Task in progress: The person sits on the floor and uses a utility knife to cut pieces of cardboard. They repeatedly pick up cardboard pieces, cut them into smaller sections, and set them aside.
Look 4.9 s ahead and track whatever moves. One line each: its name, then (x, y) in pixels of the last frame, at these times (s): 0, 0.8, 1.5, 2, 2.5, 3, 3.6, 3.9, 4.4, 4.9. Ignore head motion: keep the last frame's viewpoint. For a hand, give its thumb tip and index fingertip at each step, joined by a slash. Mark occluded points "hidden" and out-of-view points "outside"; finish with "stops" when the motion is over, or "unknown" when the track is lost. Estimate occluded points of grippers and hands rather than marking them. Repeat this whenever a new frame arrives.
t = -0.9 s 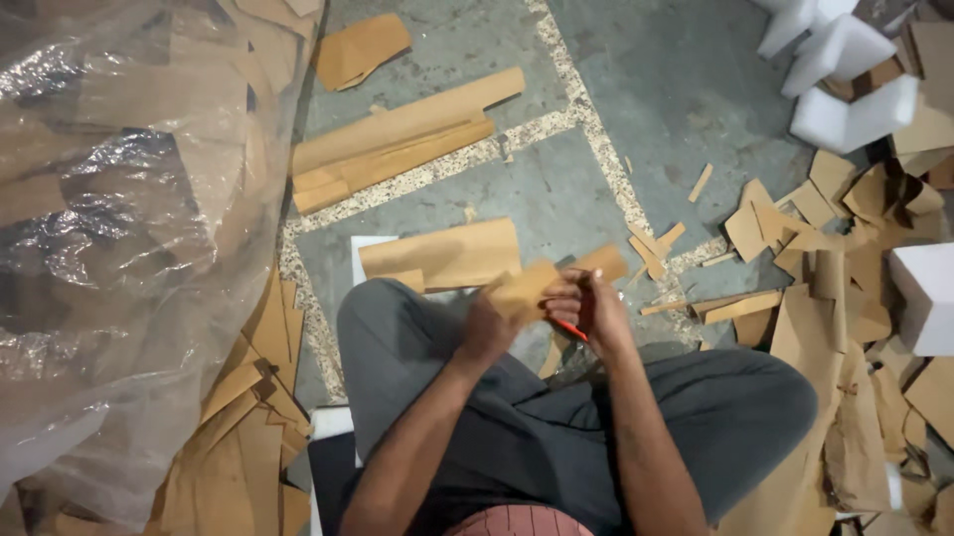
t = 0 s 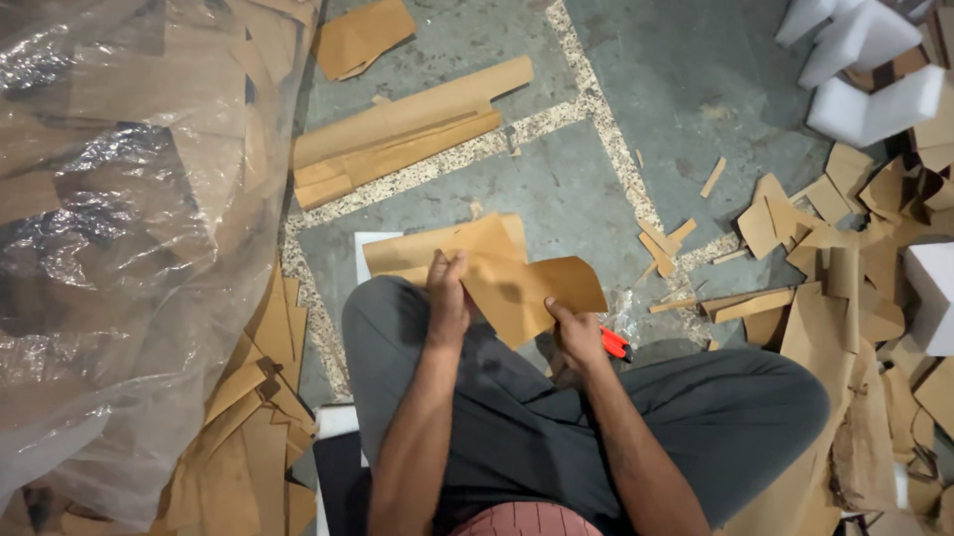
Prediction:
small brown cardboard piece: (522, 286) (509, 283) (515, 279) (527, 280) (543, 290) (535, 286) (520, 272) (505, 262) (515, 262) (540, 282)
left hand: (465, 253)/(472, 238) (483, 277)/(516, 274) (468, 276)/(518, 269) (511, 283)/(523, 282) (527, 293)/(530, 309) (519, 288)/(524, 291) (502, 278)/(508, 284) (487, 270)/(489, 267) (498, 268)/(504, 275) (522, 287)/(528, 287)
right hand: (551, 300)/(550, 301) (534, 321)/(528, 276) (498, 339)/(524, 275) (555, 295)/(564, 268) (568, 281)/(564, 295) (561, 283)/(560, 302) (550, 293)/(552, 315) (546, 297)/(544, 317) (549, 295)/(546, 310) (562, 275)/(555, 282)

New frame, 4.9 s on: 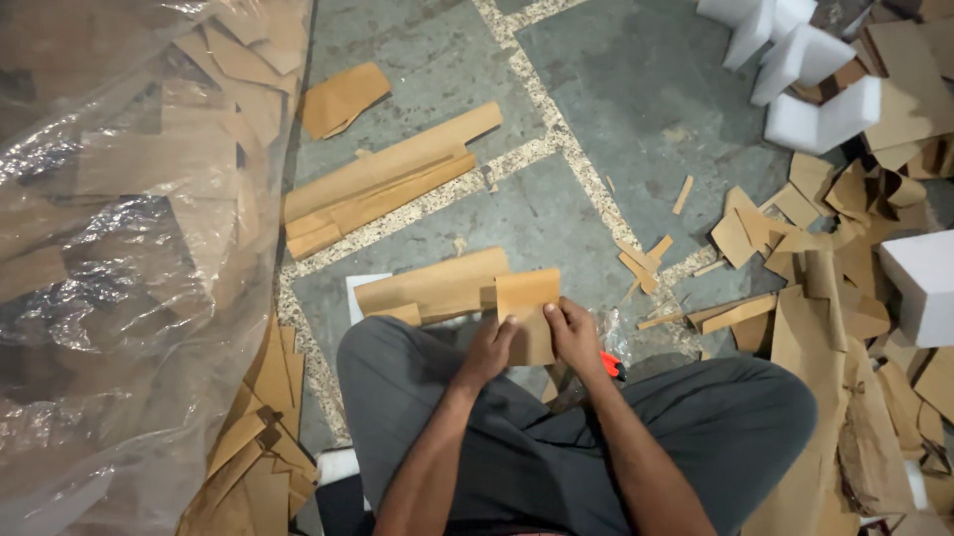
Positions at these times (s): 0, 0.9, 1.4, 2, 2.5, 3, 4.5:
small brown cardboard piece: (528, 314) (522, 333) (512, 346) (525, 312) (511, 312) (511, 310) (536, 329)
left hand: (511, 321)/(518, 320) (505, 318)/(510, 318) (495, 317)/(506, 314) (506, 316)/(522, 314) (495, 312)/(510, 315) (485, 311)/(508, 307) (519, 323)/(517, 316)
right hand: (547, 306)/(543, 313) (538, 332)/(534, 336) (538, 344)/(532, 347) (552, 323)/(545, 308) (522, 342)/(517, 309) (501, 356)/(500, 311) (564, 301)/(562, 318)

